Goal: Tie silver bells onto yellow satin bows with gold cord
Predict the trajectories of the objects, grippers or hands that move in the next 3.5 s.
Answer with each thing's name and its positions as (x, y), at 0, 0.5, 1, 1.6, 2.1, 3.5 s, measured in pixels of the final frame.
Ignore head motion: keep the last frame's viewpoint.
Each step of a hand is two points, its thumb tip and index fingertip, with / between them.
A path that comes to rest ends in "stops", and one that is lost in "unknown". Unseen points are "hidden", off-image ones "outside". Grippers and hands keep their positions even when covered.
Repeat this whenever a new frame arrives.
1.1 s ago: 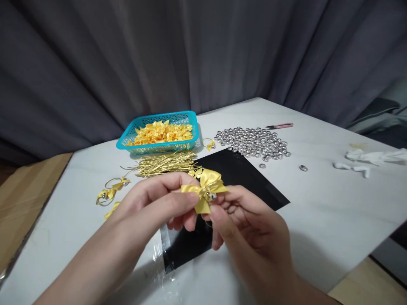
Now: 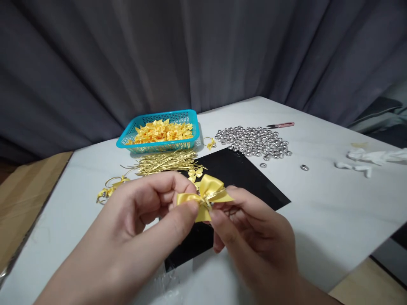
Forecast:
yellow satin bow with silver bell: (205, 198) (207, 196) (210, 198) (205, 193) (205, 190) (204, 189)
left hand: (202, 200)/(194, 218) (205, 201)/(193, 217) (209, 208)/(197, 222) (203, 200)/(194, 215) (203, 203)/(196, 217) (199, 198)/(194, 206)
right hand: (210, 209)/(213, 208) (209, 206)/(207, 209) (209, 206)/(209, 209) (205, 206)/(204, 210) (199, 212)/(201, 220) (219, 176)/(219, 187)

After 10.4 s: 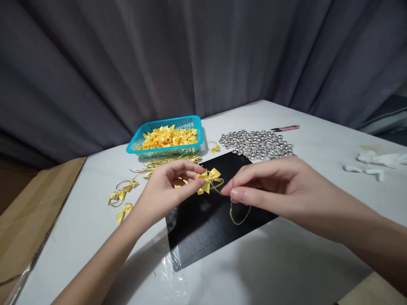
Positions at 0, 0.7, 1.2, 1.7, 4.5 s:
yellow satin bow with silver bell: (209, 180) (209, 183) (210, 177) (213, 176) (185, 162)
thin gold cord: (234, 216) (231, 210) (220, 201) hidden (234, 225)
left hand: (207, 180)/(204, 174) (210, 183)/(208, 177) (208, 177)/(203, 173) (213, 183)/(210, 175) (183, 156)/(181, 163)
right hand: (229, 199)/(224, 198) (218, 175)/(214, 181) (216, 188)/(206, 191) (212, 186)/(217, 194) (273, 238)/(260, 221)

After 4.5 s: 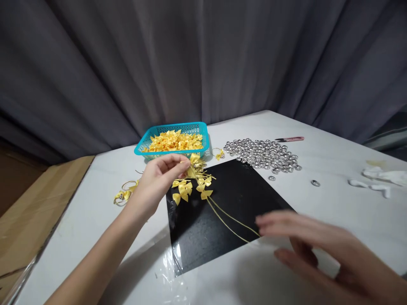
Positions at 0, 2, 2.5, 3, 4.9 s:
yellow satin bow with silver bell: (194, 166) (194, 164) (210, 192) (243, 247) (198, 165)
thin gold cord: (238, 230) hidden hidden (263, 159) hidden
left hand: (193, 161)/(191, 167) (194, 163)/(187, 161) (208, 190)/(214, 194) (233, 231)/(242, 230) (194, 166)/(194, 160)

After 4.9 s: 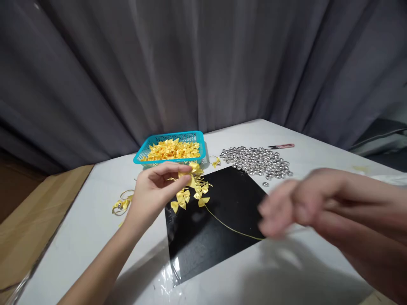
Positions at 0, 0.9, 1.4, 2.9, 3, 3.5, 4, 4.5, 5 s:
yellow satin bow with silver bell: (194, 175) (209, 191) (212, 189) (214, 192) (214, 192) (212, 193) (214, 193) (206, 191) (217, 223)
thin gold cord: hidden (221, 227) (220, 226) (222, 225) (222, 225) (216, 217) (216, 218) (221, 218) (230, 217)
left hand: (190, 175)/(190, 170) (204, 188)/(210, 186) (210, 192)/(210, 190) (211, 193)/(201, 186) (212, 193)/(199, 185) (208, 192)/(189, 193) (209, 193)/(189, 194) (202, 189)/(176, 190) (217, 212)/(187, 204)

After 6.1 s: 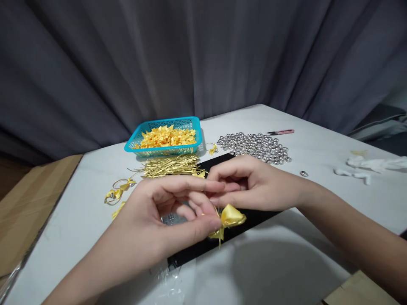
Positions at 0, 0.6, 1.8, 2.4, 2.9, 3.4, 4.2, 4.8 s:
yellow satin bow with silver bell: (227, 220) (212, 196) (214, 196) (233, 221) (195, 176) (196, 175) (202, 180) (208, 189)
thin gold cord: (218, 212) (234, 192) hidden (213, 202) (219, 193) (217, 186) (204, 207) (217, 212)
left hand: (222, 217)/(228, 194) (209, 195)/(208, 183) (207, 199)/(194, 181) (220, 215)/(193, 209) (184, 172)/(153, 183) (188, 174)/(158, 183) (194, 183)/(161, 188) (197, 188)/(168, 189)
right hand: (213, 201)/(215, 203) (237, 183)/(239, 184) unknown

